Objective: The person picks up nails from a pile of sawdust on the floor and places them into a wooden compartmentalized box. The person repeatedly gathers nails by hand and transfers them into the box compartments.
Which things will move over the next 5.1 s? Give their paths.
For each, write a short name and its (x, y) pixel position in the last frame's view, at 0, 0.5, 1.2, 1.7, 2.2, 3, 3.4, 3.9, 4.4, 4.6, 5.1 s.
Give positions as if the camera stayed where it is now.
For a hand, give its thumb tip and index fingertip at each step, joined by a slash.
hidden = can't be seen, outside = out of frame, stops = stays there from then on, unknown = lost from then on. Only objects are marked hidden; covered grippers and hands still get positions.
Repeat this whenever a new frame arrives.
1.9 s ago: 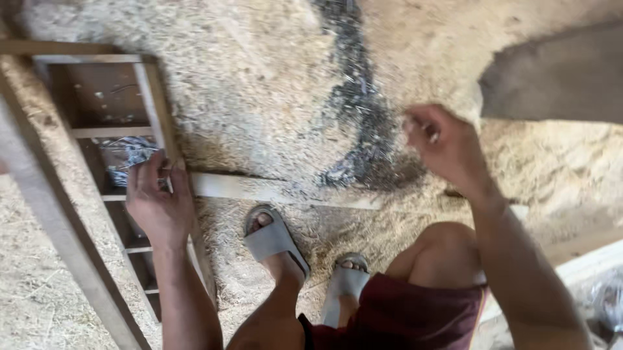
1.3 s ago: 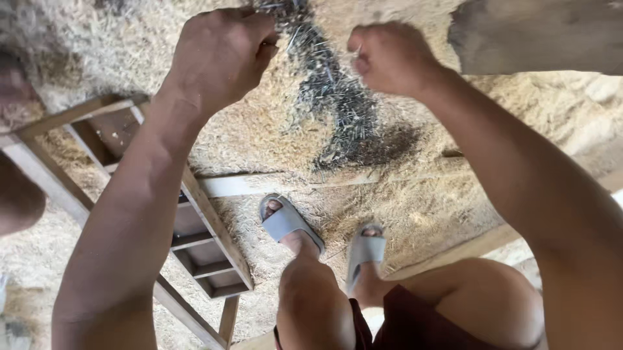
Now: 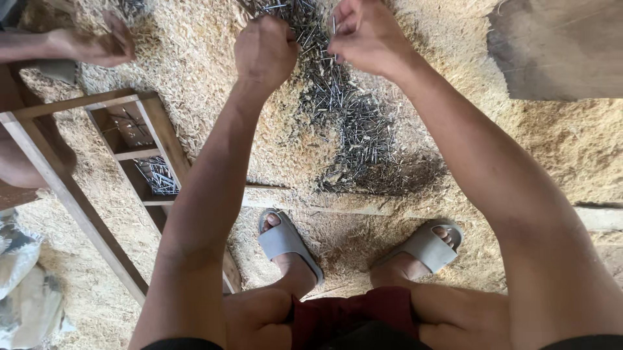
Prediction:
bunch of dark rusty nails: hidden hidden hidden (254, 1) (245, 7) outside (208, 26) (208, 82) (207, 89) (207, 91) (207, 97)
bunch of silver nails: (336, 29) (339, 22) (344, 11) hidden hidden hidden hidden hidden outside outside hidden
left hand: (288, 43)/(287, 45) (257, 26)/(269, 16) (264, 1)/outside outside outside outside (195, 14)/(206, 29) (203, 53)/(214, 57) outside outside (200, 101)/(212, 94)
right hand: (335, 45)/(334, 26) (354, 32)/(332, 36) outside/(323, 2) outside outside outside outside outside outside outside outside

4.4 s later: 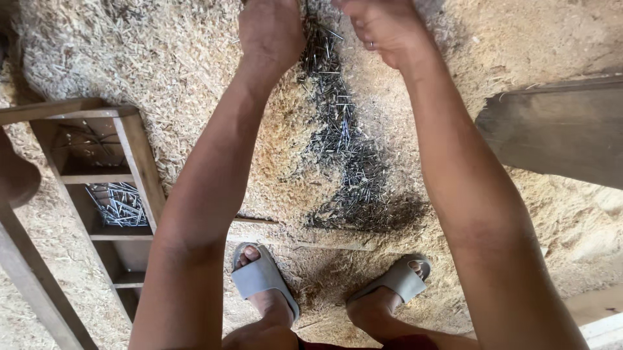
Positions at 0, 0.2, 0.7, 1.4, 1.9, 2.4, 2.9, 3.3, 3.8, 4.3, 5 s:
bunch of dark rusty nails: (242, 125) (242, 127) (241, 134) (232, 235) (227, 287) (207, 287) (198, 298) (179, 300) (174, 299) (157, 307) (231, 253)
bunch of silver nails: (370, 43) (336, 10) hidden hidden (229, 258) (238, 276) (232, 286) (209, 287) (207, 287) (184, 285) hidden
left hand: (285, 22)/(283, 12) (288, 19)/(278, 20) (233, 137)/(246, 131) (243, 227)/(242, 219) (203, 260)/(208, 265) (184, 270)/(190, 272) (178, 283)/(185, 281) (153, 285)/(160, 294) (149, 291)/(156, 288) (141, 304)/(145, 300) (241, 254)/(237, 245)
right hand: outside/(344, 6) (313, 31)/(323, 24) (292, 19)/(305, 27) (258, 199)/(264, 211) (221, 255)/(228, 262) (226, 292)/(236, 283) (217, 293)/(221, 284) (204, 294)/(207, 290) (194, 291)/(192, 280) (176, 295)/(181, 288) (146, 196)/(152, 180)

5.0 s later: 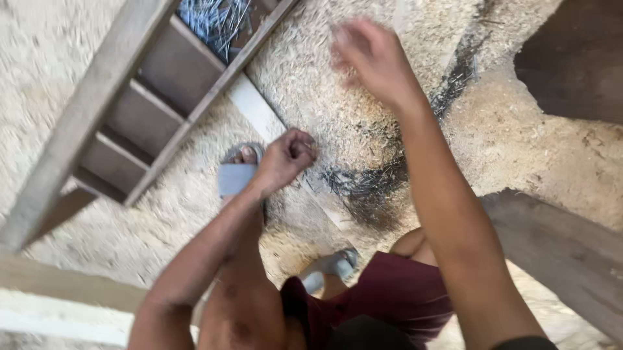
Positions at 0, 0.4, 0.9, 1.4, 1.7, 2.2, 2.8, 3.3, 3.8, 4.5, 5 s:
small bunch of silver nails: hidden hidden hidden (481, 81) (482, 76) (484, 69) (485, 75) (368, 125) (330, 147) (328, 144) (325, 146)
left hand: (309, 156)/(310, 147) (165, 145)/(165, 134) (126, 177)/(122, 167) (271, 188)/(267, 175) (264, 188)/(260, 177) (262, 188)/(260, 179) (282, 176)/(281, 167) (365, 109)/(374, 103) (331, 116)/(352, 125) (325, 115)/(346, 119) (329, 115)/(343, 131)
right hand: (338, 45)/(333, 37) (429, 160)/(419, 155) (459, 133)/(453, 131) (492, 75)/(490, 75) (500, 68)/(505, 60) (490, 56)/(487, 54) (482, 75)/(478, 66) (400, 124)/(388, 117) (482, 61)/(482, 64) (448, 85)/(465, 70) (446, 90)/(446, 87)

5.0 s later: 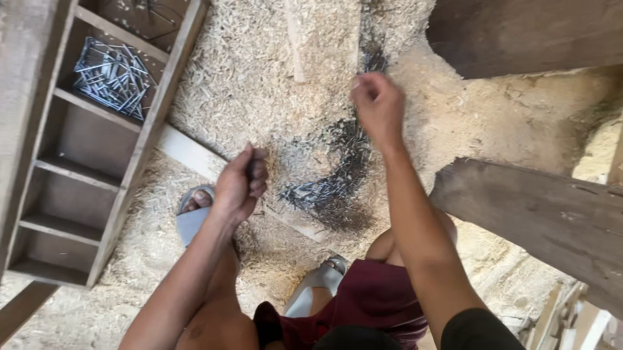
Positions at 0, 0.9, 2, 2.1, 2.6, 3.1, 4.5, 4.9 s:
small bunch of silver nails: (253, 175) hidden hidden hidden hidden (339, 161) (264, 171) (256, 171)
left hand: (247, 145)/(267, 155) (214, 145)/(231, 146) (384, 71)/(373, 70) (380, 74)/(370, 75) (368, 85)/(359, 91) (348, 164)/(357, 149) (273, 154)/(284, 146) (265, 157)/(274, 148)
right hand: (352, 88)/(352, 85) (515, 166)/(520, 152) (464, 47)/(465, 44) (471, 58)/(472, 56) (484, 123)/(484, 120) (403, 98)/(398, 95) (384, 59)/(384, 54) (385, 52)/(387, 55)

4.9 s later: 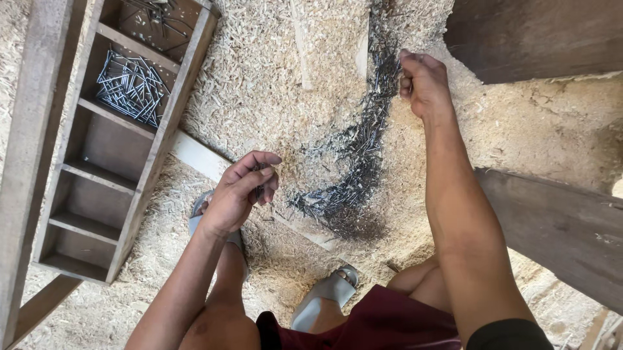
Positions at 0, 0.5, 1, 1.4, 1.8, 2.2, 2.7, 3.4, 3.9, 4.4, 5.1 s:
small bunch of silver nails: (258, 185) (249, 186) (251, 187) (249, 188) (275, 171) (300, 153) (288, 140) (263, 177) (291, 171) (274, 182) (156, 187)
few silver nails: hidden hidden hidden hidden hidden hidden hidden (381, 92) (358, 145) (336, 154) (142, 111)
left hand: (267, 171)/(278, 161) (258, 174)/(267, 163) (260, 175)/(269, 164) (258, 175)/(267, 164) (318, 147)/(324, 142) (315, 139)/(319, 142) (286, 142)/(293, 136) (267, 158)/(284, 144) (305, 168)/(313, 166) (288, 188)/(295, 179) (137, 173)/(158, 170)
right hand: (400, 60)/(402, 62) (407, 50)/(409, 53) (381, 72)/(392, 82) (379, 87)/(385, 84) (356, 138)/(358, 136) (322, 170)/(329, 179) (334, 167)/(335, 183) (369, 93)/(374, 89) (343, 151)/(340, 147) (318, 154)/(315, 150) (120, 88)/(120, 86)

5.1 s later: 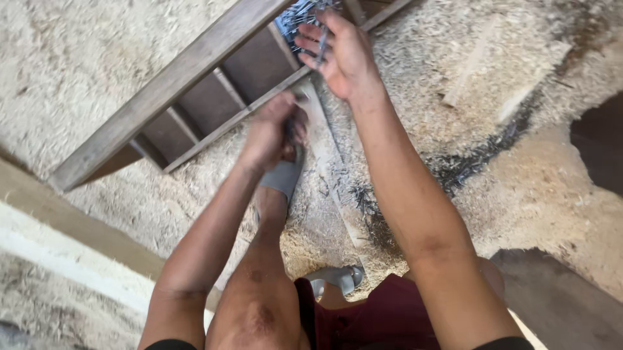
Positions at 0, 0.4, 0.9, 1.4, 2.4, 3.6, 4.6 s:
few steel nails: hidden hidden hidden hidden (448, 157) (500, 129) hidden
left hand: (290, 97)/(305, 104) (279, 12)/outside (327, 157)/(331, 156) (362, 196)/(365, 183) (461, 141)/(466, 143) (525, 105)/(521, 126) (475, 75)/(465, 61)
right hand: (328, 14)/(315, 10) (419, 102)/(402, 97) (513, 199)/(512, 201) (510, 146)/(507, 154) (505, 142)/(506, 145) (517, 146)/(514, 147) (518, 90)/(521, 91)

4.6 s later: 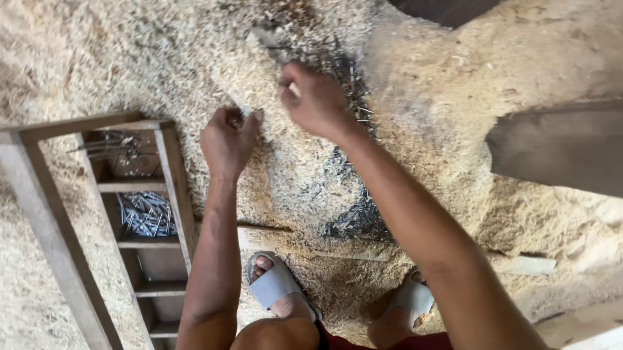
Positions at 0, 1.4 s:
left hand: (255, 115)/(240, 116) (185, 87)/(171, 76)
right hand: (282, 92)/(287, 86) (360, 192)/(364, 188)

